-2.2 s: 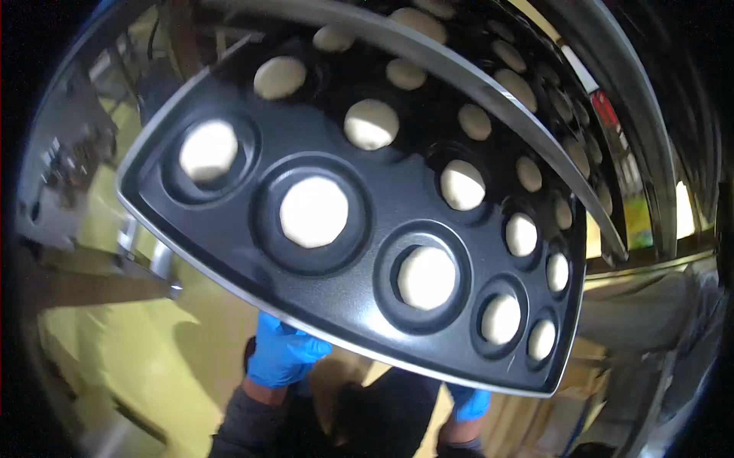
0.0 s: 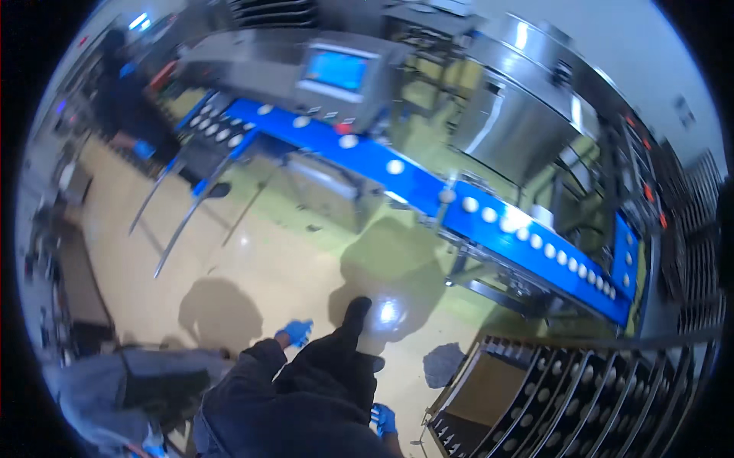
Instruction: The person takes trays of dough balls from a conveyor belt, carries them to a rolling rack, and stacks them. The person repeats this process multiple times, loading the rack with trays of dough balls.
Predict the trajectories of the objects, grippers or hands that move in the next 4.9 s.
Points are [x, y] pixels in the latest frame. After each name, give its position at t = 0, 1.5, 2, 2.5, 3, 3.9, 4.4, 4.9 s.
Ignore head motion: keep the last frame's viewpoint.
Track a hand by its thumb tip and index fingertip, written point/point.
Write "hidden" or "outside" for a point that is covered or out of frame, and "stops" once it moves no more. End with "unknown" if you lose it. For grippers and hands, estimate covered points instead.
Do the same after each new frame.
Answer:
black tray of dough balls: [220, 124] [220, 124] [220, 124] [220, 124] [220, 124] [209, 138] [213, 148] [204, 163]
left hand: [311, 323]/[310, 333] [211, 243]/[219, 249] [216, 172]/[215, 169] [224, 184]/[223, 168] [223, 226]/[226, 229] [210, 173]/[211, 175] [242, 151]/[236, 140] [246, 153]/[237, 144]
right hand: [379, 406]/[374, 404] [296, 233]/[306, 239] [285, 203]/[284, 208] [285, 221]/[284, 226] [280, 219]/[280, 223] [282, 222]/[282, 227] [285, 234]/[286, 239] [293, 229]/[292, 234]

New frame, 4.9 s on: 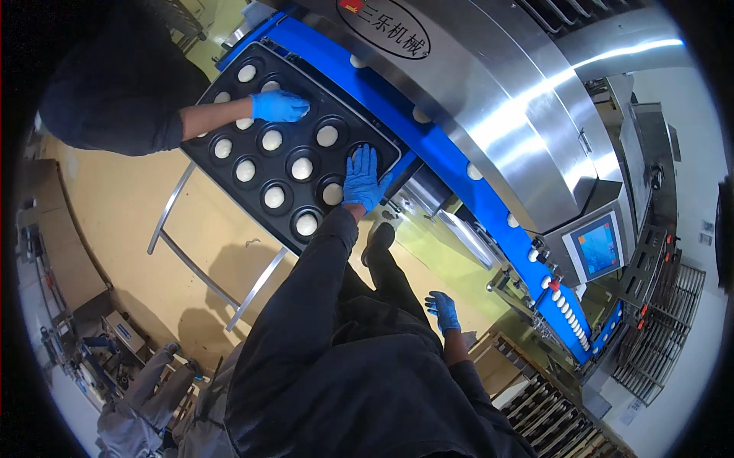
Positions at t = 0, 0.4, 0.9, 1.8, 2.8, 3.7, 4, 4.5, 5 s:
black tray of dough balls: [287, 147] [271, 161] [267, 162] [270, 161] [439, 362] [476, 377] [486, 381] [501, 384] [509, 378]
left hand: [389, 175]/[371, 148] [363, 175]/[338, 154] [345, 160]/[318, 139] [219, 198]/[215, 183] [377, 371]/[381, 365] [474, 364]/[476, 364] [480, 366]/[483, 365] [492, 374]/[493, 375] [521, 340]/[525, 339]
right hand: [437, 294]/[431, 293] [441, 274]/[434, 274] [433, 287]/[427, 286] [349, 224]/[350, 211] [448, 421]/[442, 413] [445, 415]/[439, 412] [457, 416]/[455, 416] [478, 392]/[480, 389] [472, 399]/[475, 399]

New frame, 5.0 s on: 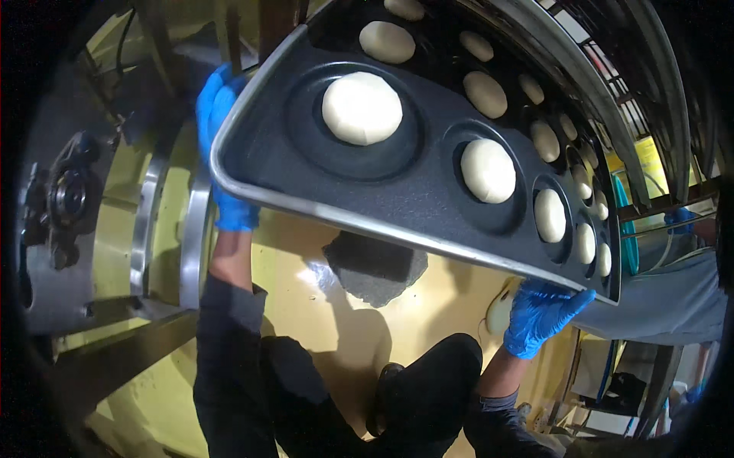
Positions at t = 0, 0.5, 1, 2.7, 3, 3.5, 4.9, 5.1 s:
black tray of dough balls: [470, 126] [525, 116] [634, 197] hidden hidden hidden hidden hidden
left hand: [258, 135]/[250, 117] [279, 108]/[273, 89] [281, 96]/[273, 79] unknown
right hand: [589, 297]/[577, 256] [588, 226]/[575, 203] [563, 171]/[542, 160] outside outside outside unknown

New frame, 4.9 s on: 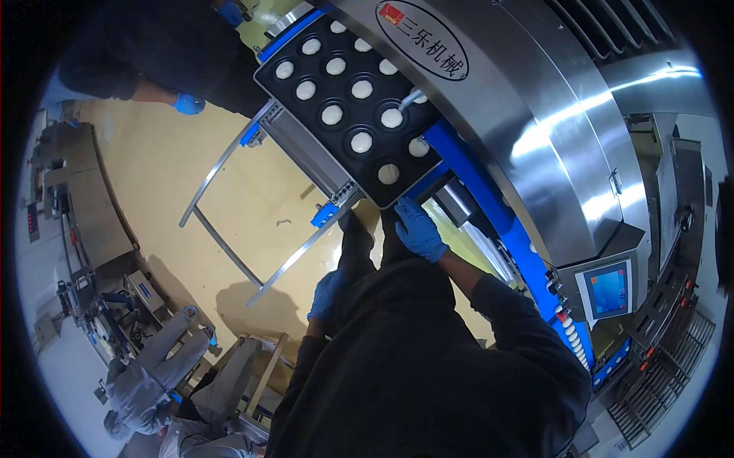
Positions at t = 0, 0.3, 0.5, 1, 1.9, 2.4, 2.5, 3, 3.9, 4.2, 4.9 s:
black tray of dough balls: [358, 101] [358, 101] [358, 101] [337, 120] [307, 147] [299, 152] [299, 152] [302, 153] [427, 361] [439, 387] [476, 381]
left hand: [336, 276]/[341, 273] [345, 287]/[344, 286] [340, 269]/[338, 272] [315, 271]/[319, 272] [324, 291]/[322, 285] [285, 270]/[293, 265] [264, 244]/[270, 239] [253, 177]/[254, 163] [359, 323]/[359, 322] [424, 359]/[424, 359] [484, 355]/[484, 356]
right hand: [399, 223]/[399, 204] [403, 222]/[403, 207] [402, 219]/[402, 206] [403, 183]/[415, 158] [355, 168]/[355, 139] [369, 234]/[366, 234] [377, 233]/[373, 235] [384, 217]/[386, 213] [408, 402]/[417, 400] [388, 412]/[392, 411] [429, 400]/[430, 399]

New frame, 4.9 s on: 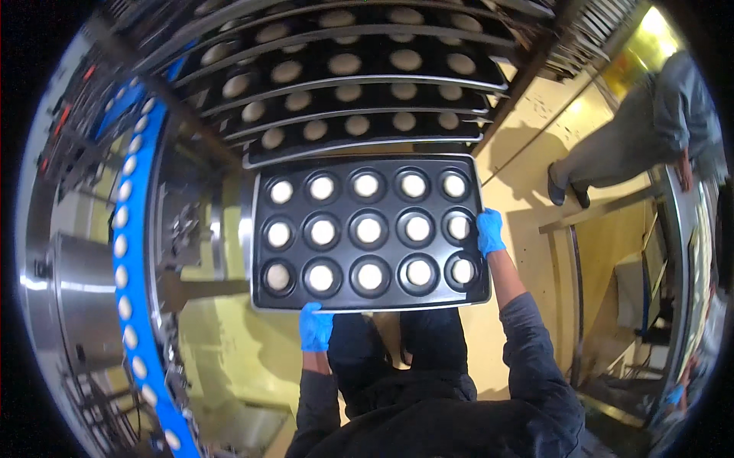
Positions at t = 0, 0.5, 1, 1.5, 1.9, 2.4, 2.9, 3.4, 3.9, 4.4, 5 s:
black tray of dough balls: [368, 231] [399, 166] [378, 166] [369, 143] [357, 139] [362, 127] [362, 127] [362, 127] [362, 127] hidden hidden
left hand: [320, 301]/[324, 288] [308, 221]/[313, 209] [306, 201]/[306, 189] [374, 139]/[378, 134] [381, 91]/[385, 89] [390, 83]/[397, 83] [336, 280]/[344, 276] [333, 382]/[344, 364] outside outside outside
right hand: [487, 218]/[483, 214] [477, 171]/[471, 158] [455, 207]/[448, 191] [453, 223]/[440, 215] [456, 240]/[445, 233] [456, 238]/[445, 231] [430, 240]/[426, 237] [369, 307]/[366, 308] [402, 325]/[406, 325] outside/[335, 451] outside

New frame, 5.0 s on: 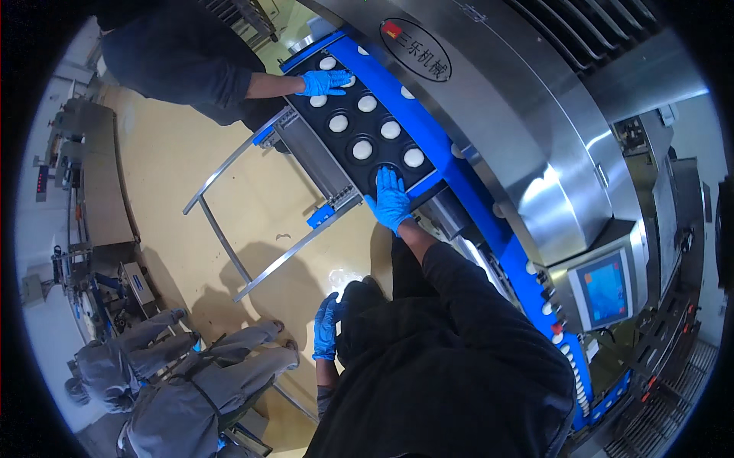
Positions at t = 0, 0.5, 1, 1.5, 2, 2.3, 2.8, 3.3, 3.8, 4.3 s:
black tray of dough balls: [365, 120] [365, 120] [365, 120] [365, 120] [365, 120] [365, 120] [333, 133] [314, 142] [304, 155] [299, 152]
left hand: [332, 304]/[338, 296] [348, 283]/[352, 276] [326, 279]/[333, 275] [324, 216]/[331, 214] [307, 221]/[304, 236] [303, 222]/[305, 235] [288, 246]/[297, 253] [303, 268]/[313, 269] [303, 283]/[312, 283] [304, 282]/[315, 282]
right hand: [368, 196]/[383, 169] [372, 200]/[383, 171] [346, 180]/[353, 155] [413, 259]/[419, 261] [409, 259]/[413, 269] [406, 228]/[412, 225] [391, 175]/[408, 153] [345, 155]/[355, 130] [321, 149]/[327, 125] [331, 156]/[335, 130]

